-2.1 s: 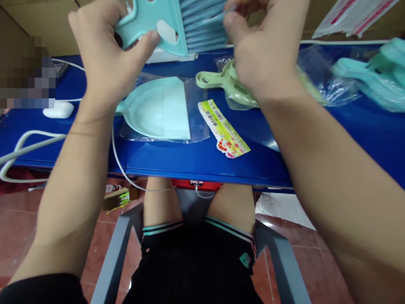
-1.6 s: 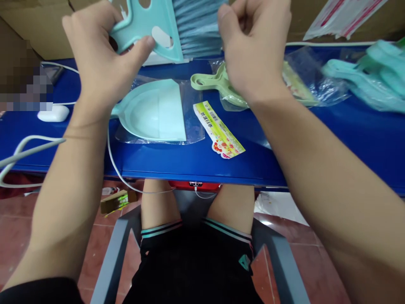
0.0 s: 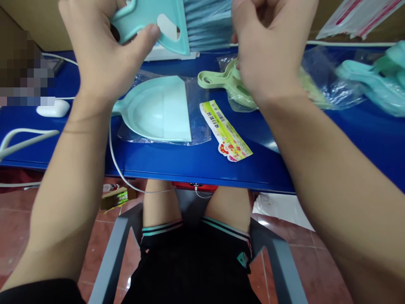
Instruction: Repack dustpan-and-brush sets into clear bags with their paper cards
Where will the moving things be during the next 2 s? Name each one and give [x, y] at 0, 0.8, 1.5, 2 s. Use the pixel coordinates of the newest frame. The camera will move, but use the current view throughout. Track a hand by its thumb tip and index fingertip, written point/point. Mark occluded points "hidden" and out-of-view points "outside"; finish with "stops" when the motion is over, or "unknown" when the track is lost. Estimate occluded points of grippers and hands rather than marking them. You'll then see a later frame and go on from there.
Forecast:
right hand: [230, 5]/[250, 31] [230, 4]/[257, 30] [228, 20]/[231, 22] unknown

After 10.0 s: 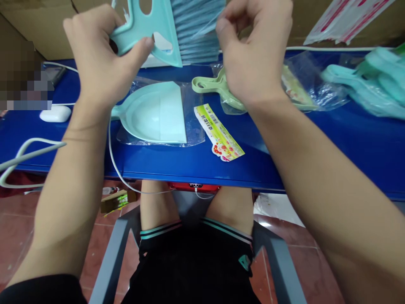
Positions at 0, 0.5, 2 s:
right hand: [221, 31]/[217, 34] [217, 22]/[228, 45] [227, 1]/[223, 47]

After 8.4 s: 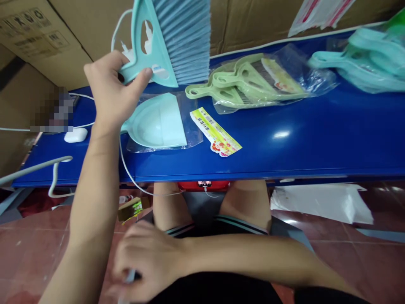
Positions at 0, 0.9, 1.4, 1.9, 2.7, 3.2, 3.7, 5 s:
light blue hand brush: [159, 41] [162, 30] outside outside [149, 16] [164, 22] [178, 36] [187, 41]
left hand: [147, 76]/[123, 81] [149, 74]/[125, 81] [154, 18]/[118, 42] [143, 41]/[109, 61] [124, 30]/[96, 55] [133, 48]/[112, 58] [154, 59]/[122, 67] [157, 62]/[129, 68]

